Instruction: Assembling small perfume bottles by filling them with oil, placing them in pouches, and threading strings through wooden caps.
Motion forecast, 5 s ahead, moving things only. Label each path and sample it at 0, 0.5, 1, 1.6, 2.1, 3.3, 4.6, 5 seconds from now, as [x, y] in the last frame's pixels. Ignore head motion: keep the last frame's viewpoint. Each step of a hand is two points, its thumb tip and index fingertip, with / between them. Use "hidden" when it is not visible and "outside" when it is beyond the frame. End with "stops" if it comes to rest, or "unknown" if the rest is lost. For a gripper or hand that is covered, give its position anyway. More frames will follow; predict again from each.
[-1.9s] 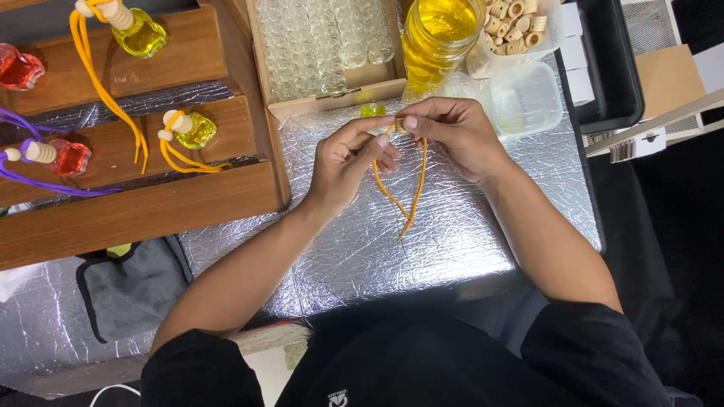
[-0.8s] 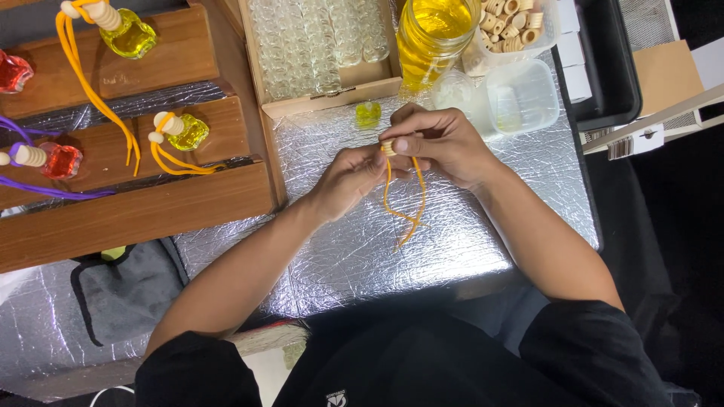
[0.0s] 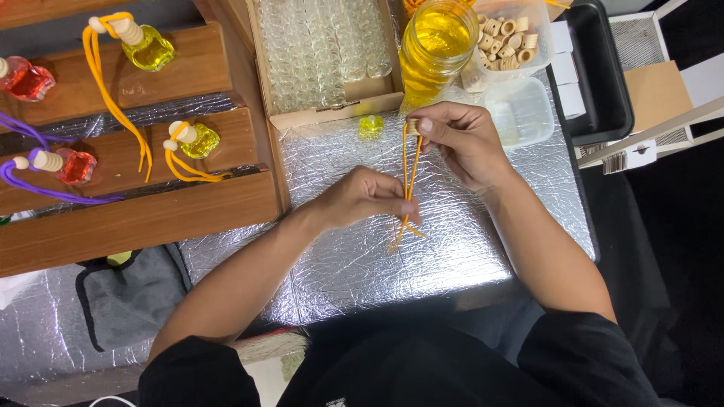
wooden bottle cap: [413, 127] [419, 116] [418, 118] [412, 126] [393, 140] [398, 143] [411, 123] [411, 119]
orange cord: [412, 181] [415, 182] [415, 184] [428, 186] [426, 190] [411, 191] stops
left hand: [414, 209]/[414, 214] [409, 246]/[410, 244] [412, 253]/[410, 247] [412, 214]/[427, 199] [385, 152]/[388, 138] [399, 171]/[430, 176] [409, 256]/[412, 253] [412, 247]/[417, 243]
right hand: [418, 123]/[411, 114] [427, 113]/[419, 104] [425, 113]/[419, 104] [416, 124]/[411, 111] [396, 139]/[394, 126] [402, 141]/[395, 129] [413, 121]/[410, 108] [415, 116]/[410, 104]

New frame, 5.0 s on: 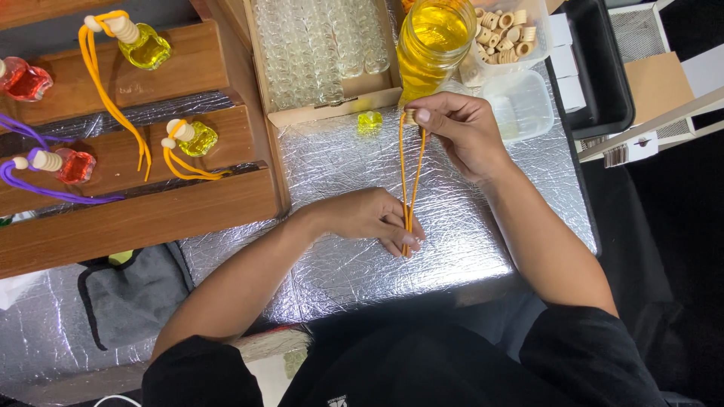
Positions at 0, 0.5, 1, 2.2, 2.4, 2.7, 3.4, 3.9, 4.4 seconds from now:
small glass bottle of yellow oil: [370, 122] [370, 122] [363, 116] [390, 146] [390, 142] [389, 143] [389, 147] [390, 143] [390, 151]
wooden bottle cap: [411, 115] [410, 117] [404, 122] [399, 127] [399, 128] [400, 129] [396, 131] stops
orange cord: [413, 187] [418, 175] [420, 176] [417, 174] [419, 173] [418, 174] stops
left hand: [413, 243]/[418, 240] [358, 145]/[363, 121] [363, 127]/[358, 121] [384, 146]/[402, 132] [391, 155]/[397, 132] [399, 160]/[392, 133] [391, 151]/[388, 141] [384, 145]/[389, 140] [385, 149]/[392, 137]
right hand: [415, 112]/[410, 101] [416, 114]/[411, 102] [406, 120]/[405, 108] [398, 135]/[398, 116] [399, 133]/[398, 114] [398, 136]/[398, 117] stops

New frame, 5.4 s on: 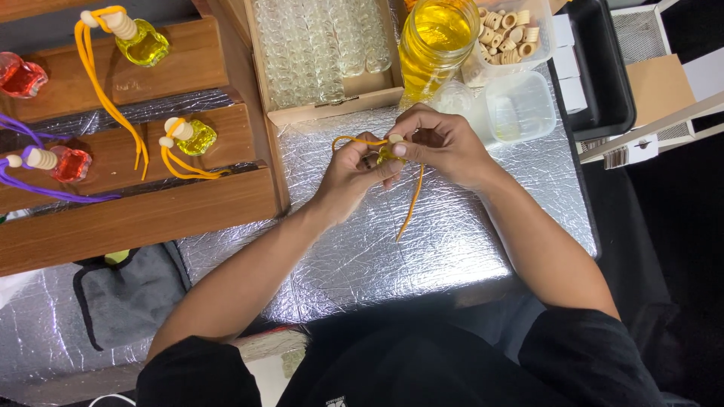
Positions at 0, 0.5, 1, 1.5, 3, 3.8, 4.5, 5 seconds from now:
small glass bottle of yellow oil: [388, 154] [389, 150] [396, 154] [393, 161] [390, 152] [389, 142] stops
orange cord: [419, 183] [413, 180] [414, 181] [411, 184] [408, 181] [411, 183] [408, 145] [411, 142]
left hand: [399, 163]/[396, 157] [389, 153]/[398, 139] [391, 158]/[408, 149] [400, 172]/[409, 166] [395, 168]/[391, 143] [374, 157]/[384, 154] [357, 178]/[369, 173] [386, 158]/[398, 144]
right hand: [392, 153]/[386, 137] [397, 143]/[390, 126] [403, 139]/[394, 127] [401, 154]/[390, 142] [395, 147]/[387, 130] [392, 140]/[386, 122] [399, 212]/[400, 208] [408, 206]/[400, 206]

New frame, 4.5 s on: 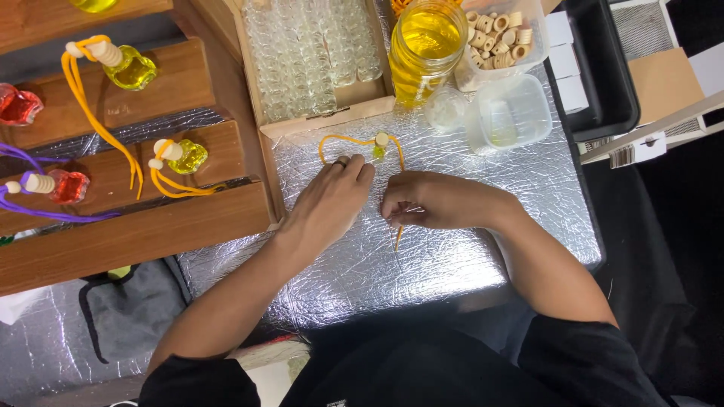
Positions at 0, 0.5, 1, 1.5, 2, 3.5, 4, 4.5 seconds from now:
orange cord: [399, 156] [402, 153] [373, 184] [370, 178] [378, 174] [378, 181] [375, 184] [387, 174]
left hand: [351, 190]/[363, 185] [377, 171]/[388, 157] [365, 155]/[364, 149] [367, 156]/[368, 149] [372, 164]/[367, 147] [374, 166]/[375, 160] [374, 170]/[380, 169] [375, 171]/[375, 163]
right hand: [392, 225]/[393, 220] [401, 217]/[393, 218] [386, 162]/[389, 151] [378, 172]/[380, 167] [380, 164]/[380, 160] [379, 164]/[379, 165] [376, 164]/[377, 162] [502, 52]/[504, 66]

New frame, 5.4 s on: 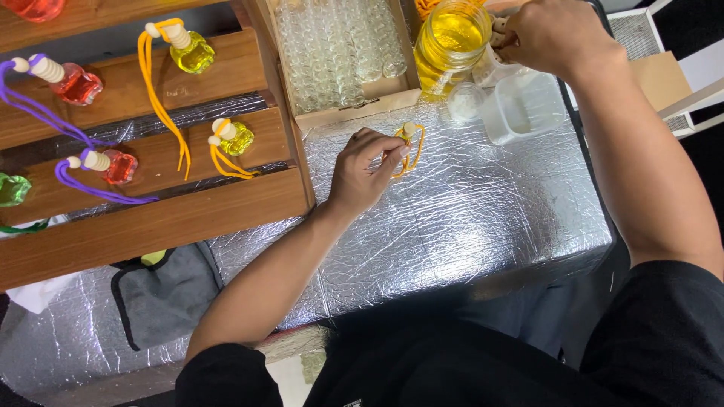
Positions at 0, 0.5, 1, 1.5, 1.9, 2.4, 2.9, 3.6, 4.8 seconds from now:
small wooden bead: hidden hidden [472, 92] [431, 137] [447, 117] [430, 121] [414, 142] [411, 147] hidden
right hand: [498, 48]/[525, 35] [505, 54]/[520, 52] [475, 96]/[479, 85] [430, 143]/[432, 131] [451, 122]/[439, 123] [436, 124]/[429, 129] [420, 146]/[410, 140] [412, 156]/[413, 140] [418, 143]/[420, 142]

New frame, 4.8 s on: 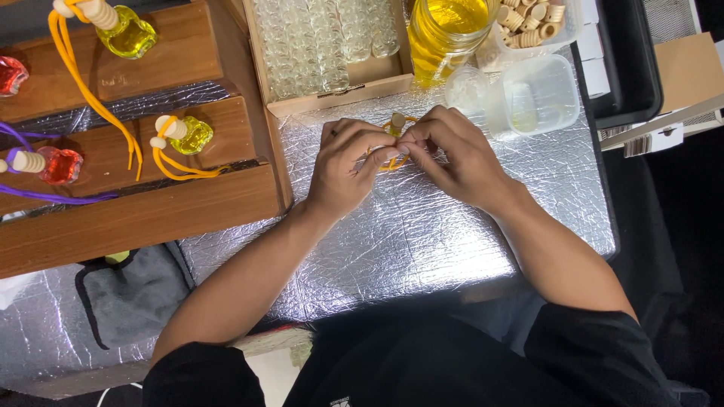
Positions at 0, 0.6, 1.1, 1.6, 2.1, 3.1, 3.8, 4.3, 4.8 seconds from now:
small glass bottle of yellow oil: [394, 129] [394, 129] [394, 129] [394, 129] [394, 129] [419, 135] [417, 125] [438, 164] [421, 145]
wooden bottle cap: [398, 120] [398, 120] [398, 120] [398, 120] [398, 120] hidden [423, 114] [451, 140] [429, 133]
orange cord: [394, 164] [418, 143] [388, 189] [380, 192] [363, 172] [350, 155] [346, 146] [368, 162] [383, 191]
small wooden bead: hidden hidden hidden hidden hidden [389, 130] [389, 129] [419, 160] [403, 157]
left hand: [393, 148]/[394, 140] [402, 152]/[404, 142] [397, 154]/[405, 141] [395, 149]/[403, 135] [384, 141]/[391, 130] [382, 133]/[386, 129] [380, 143]/[381, 133] [347, 114]/[355, 98] [406, 171]/[403, 167]
right hand: [403, 144]/[405, 144] [447, 138]/[448, 135] [375, 247]/[374, 240] [375, 265]/[370, 261] [404, 145]/[393, 101] [395, 137]/[400, 124] [403, 139]/[421, 102] [442, 173]/[439, 133] [412, 160]/[416, 128]

